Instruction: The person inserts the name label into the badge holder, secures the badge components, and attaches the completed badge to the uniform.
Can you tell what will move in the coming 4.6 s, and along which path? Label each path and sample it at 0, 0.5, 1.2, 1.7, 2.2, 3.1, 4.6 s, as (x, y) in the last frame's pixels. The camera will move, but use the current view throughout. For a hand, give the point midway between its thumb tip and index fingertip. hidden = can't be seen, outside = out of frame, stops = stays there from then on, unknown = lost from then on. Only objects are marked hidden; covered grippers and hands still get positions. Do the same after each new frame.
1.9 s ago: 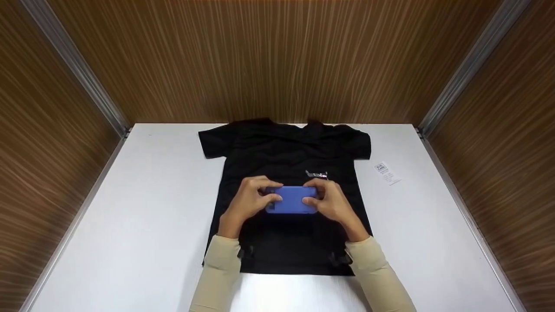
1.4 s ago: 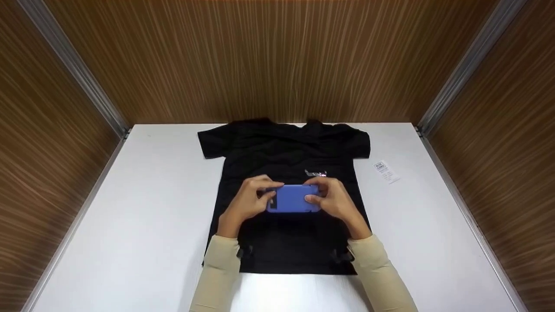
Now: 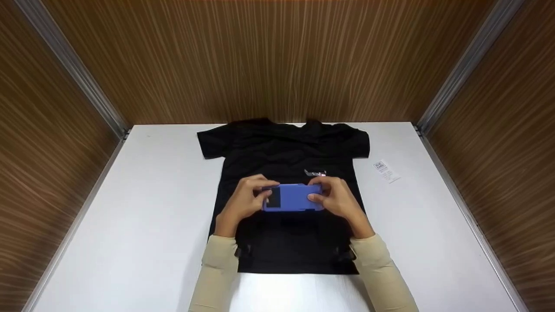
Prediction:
blue badge holder frame with window: (283, 198) (281, 197) (276, 196) stops
blue badge holder back cover: (302, 197) (304, 197) (311, 195) (316, 195) (316, 201) (316, 205) (316, 207)
left hand: (279, 186) (278, 185) (272, 184) (265, 182) stops
right hand: (313, 190) (315, 190) (322, 189) (327, 189) (326, 194) (327, 198) (329, 199)

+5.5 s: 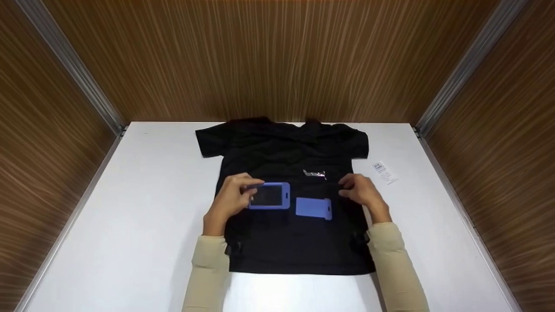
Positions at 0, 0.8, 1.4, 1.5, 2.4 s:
white printed name label: (385, 172) (385, 172) (382, 170) (381, 170) (375, 180)
right hand: (345, 185) (381, 166) (382, 166) (382, 166) (387, 169)

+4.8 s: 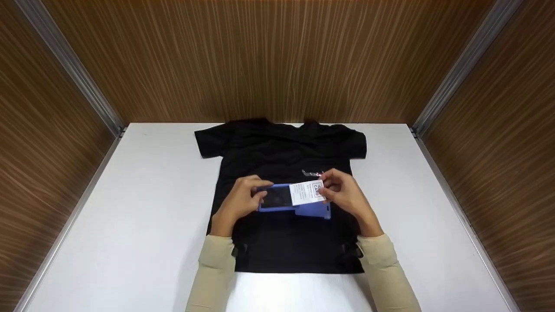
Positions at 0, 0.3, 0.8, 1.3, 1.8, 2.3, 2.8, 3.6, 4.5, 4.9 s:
white printed name label: (307, 192) (299, 193) (293, 195) (290, 199) (286, 199) (283, 199) (278, 197) stops
right hand: (325, 185) (316, 187) (311, 189) (307, 191) (303, 192) (305, 191) (323, 195) (326, 204) (328, 202) (327, 197)

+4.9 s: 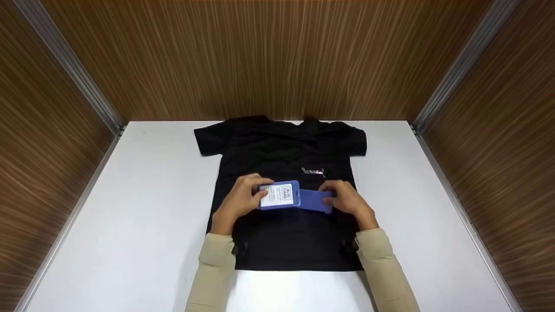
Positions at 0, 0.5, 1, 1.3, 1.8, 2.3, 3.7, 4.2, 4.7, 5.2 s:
blue badge holder back cover: (314, 200) (318, 197) (319, 192) (321, 189) (319, 188) (313, 190) (310, 194) (306, 195) stops
right hand: (327, 195) (328, 188) (332, 182) (335, 179) (334, 179) (328, 179) (325, 183) (320, 185) stops

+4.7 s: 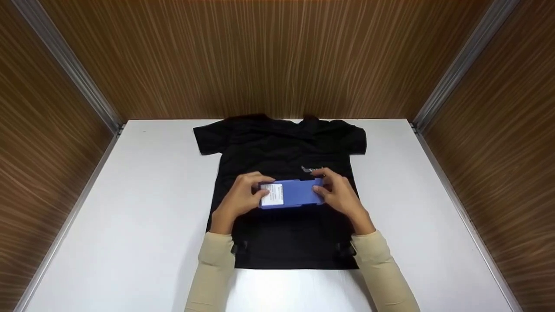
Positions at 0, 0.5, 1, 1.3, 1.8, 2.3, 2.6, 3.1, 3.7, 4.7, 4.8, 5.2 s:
blue badge holder frame with window: (280, 194) (281, 195) (282, 196) (283, 197) (285, 197) (287, 198) stops
blue badge holder back cover: (304, 192) (302, 193) (299, 194) (297, 195) (297, 196) (295, 197) (294, 197) stops
white printed name label: (276, 194) (275, 195) (273, 196) (272, 198) (272, 201) (271, 202) (270, 203) (270, 204) hidden hidden hidden hidden
left hand: (276, 185) (277, 185) (279, 186) (280, 187) (281, 187) (283, 188) (284, 188) (286, 190) (287, 190) (287, 190) (287, 190) (293, 191)
right hand: (318, 180) (318, 183) (314, 185) (313, 185) (312, 186) (310, 187) stops

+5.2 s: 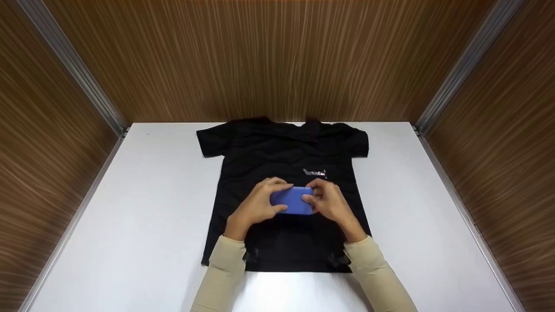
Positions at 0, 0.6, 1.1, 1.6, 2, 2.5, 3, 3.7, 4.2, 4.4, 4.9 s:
blue badge holder frame with window: (291, 200) (292, 199) (284, 196) stops
blue badge holder back cover: (291, 200) (292, 199) (285, 196) stops
metal badge clip with clear strap: (315, 172) (315, 172) (315, 172) (312, 172) (312, 175) (313, 178) (316, 186) (318, 191) (316, 193) (313, 192) (309, 195)
right hand: (308, 192) (307, 189) (324, 175) (319, 170) (320, 172) (320, 177) (323, 184) (325, 192) (322, 192) (320, 191) (314, 192)

